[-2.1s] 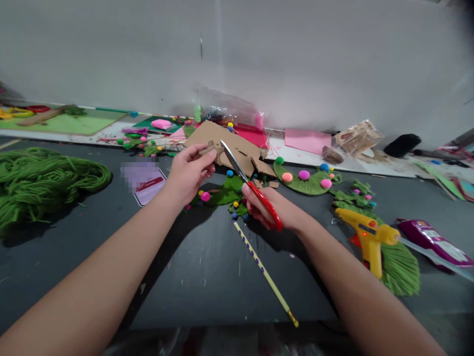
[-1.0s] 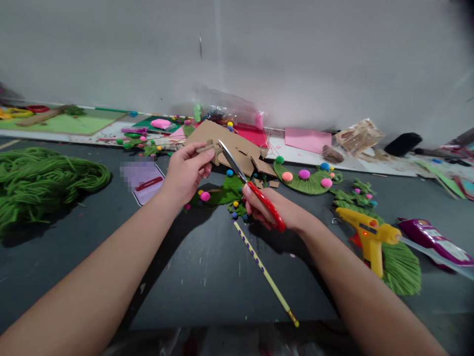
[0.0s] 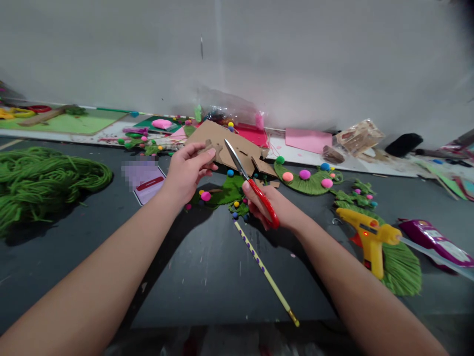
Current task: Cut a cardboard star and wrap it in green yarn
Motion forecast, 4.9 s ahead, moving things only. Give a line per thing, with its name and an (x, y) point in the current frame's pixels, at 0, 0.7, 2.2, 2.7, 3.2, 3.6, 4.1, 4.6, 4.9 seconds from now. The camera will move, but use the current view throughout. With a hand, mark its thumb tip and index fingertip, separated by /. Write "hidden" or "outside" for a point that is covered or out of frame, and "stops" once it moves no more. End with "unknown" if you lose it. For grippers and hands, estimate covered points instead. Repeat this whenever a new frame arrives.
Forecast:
left hand: (218, 152)/(212, 148) (222, 154)/(211, 146) (222, 155)/(210, 147) (225, 157)/(210, 151) (225, 157)/(210, 150) (226, 158)/(211, 152) (226, 158)/(211, 153) (216, 153)/(207, 142) (216, 151)/(205, 143)

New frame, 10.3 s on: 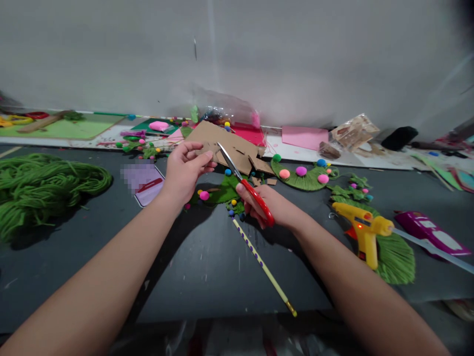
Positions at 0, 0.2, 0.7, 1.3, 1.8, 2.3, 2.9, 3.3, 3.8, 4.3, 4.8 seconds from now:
scissors with red and yellow handles: (244, 183) (243, 183) (246, 183) (247, 183) (241, 186) (237, 192) (236, 192) stops
small cardboard star: (211, 152) (211, 153) (207, 153) (206, 154) (196, 144) (198, 143) (200, 146) stops
left hand: (215, 154)/(202, 147) (214, 155)/(205, 143) (211, 152)/(199, 142) (208, 150)/(202, 145) (195, 140)/(187, 138) (194, 138)/(187, 137) (201, 140)/(194, 137) (201, 142)/(193, 137) stops
right hand: (234, 188)/(249, 213) (233, 187)/(247, 213) (237, 182)/(244, 212) (238, 184)/(243, 211) (235, 192)/(244, 214) (231, 203)/(246, 216) (230, 203)/(246, 218) (230, 204)/(247, 217) (229, 205)/(248, 217) (229, 206)/(252, 216) (227, 208)/(252, 219)

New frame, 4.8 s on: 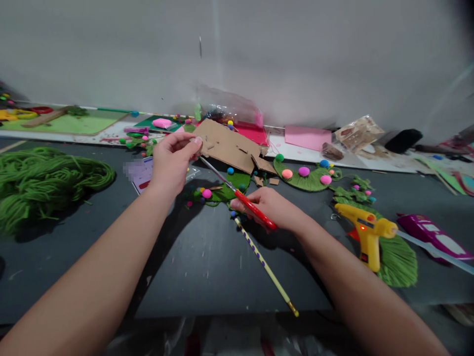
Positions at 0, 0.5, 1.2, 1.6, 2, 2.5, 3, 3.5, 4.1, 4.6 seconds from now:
scissors with red and yellow handles: (237, 193) (245, 180) (284, 159) (293, 166) (297, 171) (297, 171) (297, 171) (297, 171) (297, 171) (285, 173)
small cardboard star: (204, 145) (198, 143) (218, 159) (224, 158) (225, 160) (227, 164) (230, 166) (231, 166) (233, 167) (236, 172)
left hand: (203, 142)/(197, 138) (203, 146)/(196, 138) (225, 165)/(217, 155) (231, 168)/(224, 158) (230, 169)/(226, 158) (232, 172)/(228, 162) (232, 174)/(232, 163) (234, 174)/(233, 165) (235, 175)/(235, 168) (238, 178)/(240, 171)
right hand: (230, 206)/(254, 218) (236, 192)/(258, 204) (284, 170)/(288, 160) (286, 162)/(279, 158) (249, 194)/(247, 195) (266, 181)/(265, 181) (258, 184)/(257, 184) (262, 189)/(258, 188) (265, 187)/(260, 183) (294, 175)/(299, 166)

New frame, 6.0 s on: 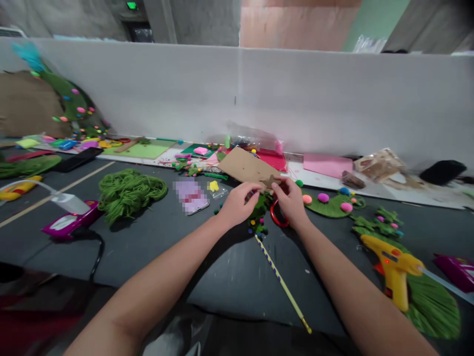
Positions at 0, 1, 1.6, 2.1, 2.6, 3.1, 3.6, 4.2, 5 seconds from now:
small cardboard star: (269, 184) (263, 200) (271, 210) (271, 214) (273, 219) (275, 226) (279, 235) stops
bundle of green yarn: (129, 193) (132, 191) (130, 202) (163, 207) (249, 260) (260, 270) (229, 253) (221, 262) (209, 263)
left hand: (259, 194)/(264, 191) (128, 184)/(136, 187) (151, 198)/(145, 187) (150, 179)/(161, 176) (241, 216)/(249, 210) (255, 231)/(261, 221) (210, 234)/(222, 210) (239, 240)/(231, 211) (229, 240)/(227, 215)
right hand: (272, 185)/(273, 180) (265, 202)/(263, 198) (275, 214)/(271, 210) (273, 217)/(269, 212) (258, 243)/(257, 222) (269, 221)/(268, 222) (400, 184)/(385, 194) (297, 227)/(304, 231) (304, 242)/(318, 256)

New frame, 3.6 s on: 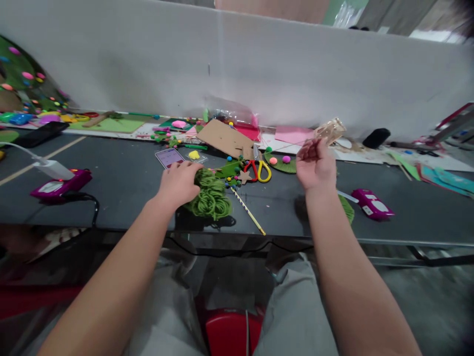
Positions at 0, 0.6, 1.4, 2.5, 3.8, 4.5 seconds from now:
bundle of green yarn: (208, 196) (203, 203) (194, 203) stops
left hand: (193, 185)/(202, 169) (217, 189)/(210, 170) (208, 190)/(207, 173) stops
right hand: (322, 133)/(314, 143) (254, 167)/(260, 171) (263, 184)/(273, 193) (302, 154)/(296, 178) (254, 205)/(276, 207) (253, 205)/(274, 211)

